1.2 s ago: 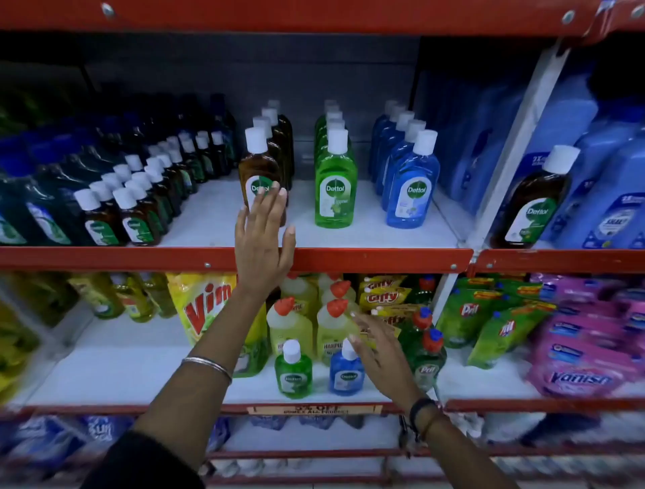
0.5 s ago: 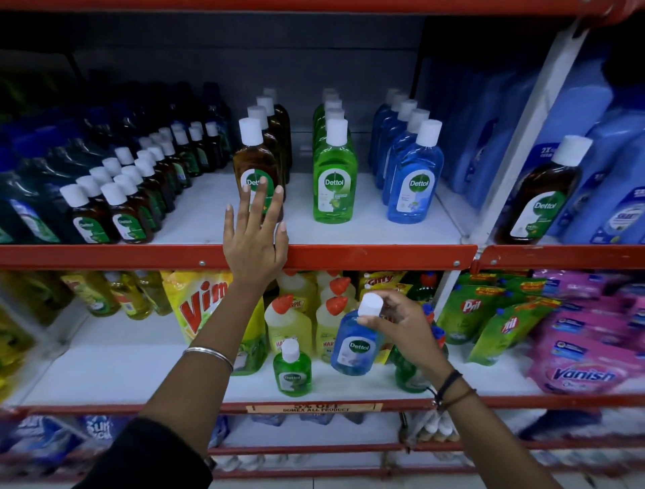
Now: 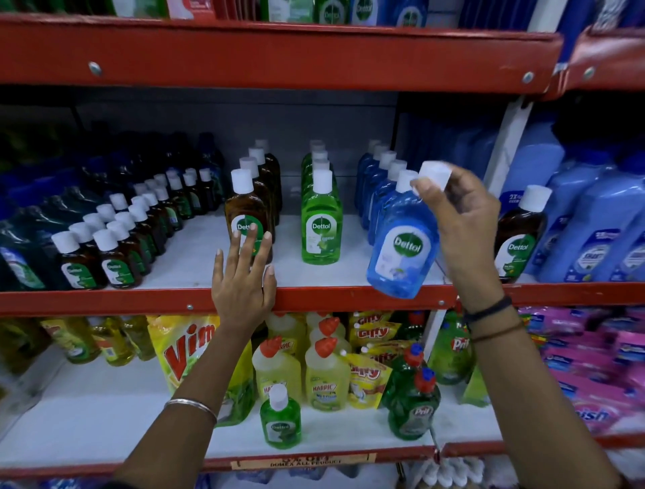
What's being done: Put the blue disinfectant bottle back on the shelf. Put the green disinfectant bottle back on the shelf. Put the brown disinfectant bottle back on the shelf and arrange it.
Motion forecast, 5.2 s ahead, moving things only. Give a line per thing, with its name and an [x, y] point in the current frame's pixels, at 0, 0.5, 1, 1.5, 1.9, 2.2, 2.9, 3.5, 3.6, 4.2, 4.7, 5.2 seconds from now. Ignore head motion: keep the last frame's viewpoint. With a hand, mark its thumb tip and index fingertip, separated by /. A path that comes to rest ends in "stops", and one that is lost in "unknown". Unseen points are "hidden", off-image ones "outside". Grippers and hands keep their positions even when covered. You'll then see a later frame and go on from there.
green Dettol disinfectant bottle: [280, 419] [280, 419] [280, 419] [275, 420] [286, 406] [307, 357] [323, 231] [320, 244] stops
brown Dettol disinfectant bottle: [518, 242] [518, 242] [518, 242] [518, 242] [518, 242] [518, 242] [518, 242] [518, 242] [518, 242] [513, 243] [503, 240] [270, 227]
left hand: [267, 261]/[263, 231] [267, 262]/[264, 231] [264, 266]/[259, 234] [262, 266]/[259, 235] [262, 266]/[259, 235] [262, 267]/[260, 234] [261, 267]/[258, 236] [261, 267]/[259, 238] [261, 267]/[258, 237] [259, 268]/[254, 240] [242, 269]/[235, 239] [189, 269]/[182, 240]
right hand: [418, 181]/[426, 167] [403, 194]/[409, 185] [405, 226]/[426, 208] [269, 411]/[276, 385] [283, 391]/[287, 371] [306, 319]/[310, 297] [321, 186]/[326, 177] [372, 192]/[380, 176] [430, 185]/[436, 171] [524, 201]/[538, 190] [512, 173]/[549, 169] [243, 168]/[278, 157]

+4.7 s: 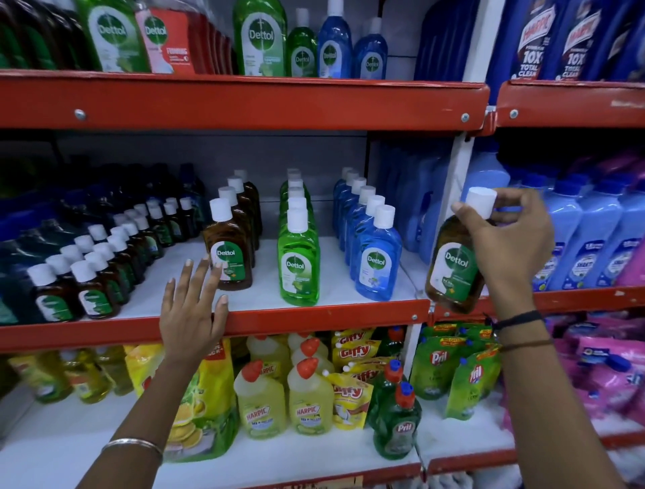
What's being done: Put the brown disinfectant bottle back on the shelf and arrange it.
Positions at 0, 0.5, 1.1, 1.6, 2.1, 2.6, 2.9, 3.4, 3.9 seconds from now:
brown Dettol disinfectant bottle: [461, 256] [246, 252] [221, 266] stops
left hand: [222, 293]/[215, 264] [169, 296]/[162, 268] [172, 296]/[170, 269] [164, 271]/[192, 238] [172, 269]/[191, 241] [272, 253]/[270, 235] [268, 256]/[277, 235] [297, 273]/[296, 249] [363, 243]/[355, 233]
right hand: [460, 197]/[490, 193] [220, 199]/[253, 188] [203, 227]/[224, 217] [236, 269]/[246, 248] [232, 262]/[242, 246] [315, 270]/[326, 248] [328, 257]/[320, 245] [366, 266]/[359, 247] [409, 262]/[396, 245]

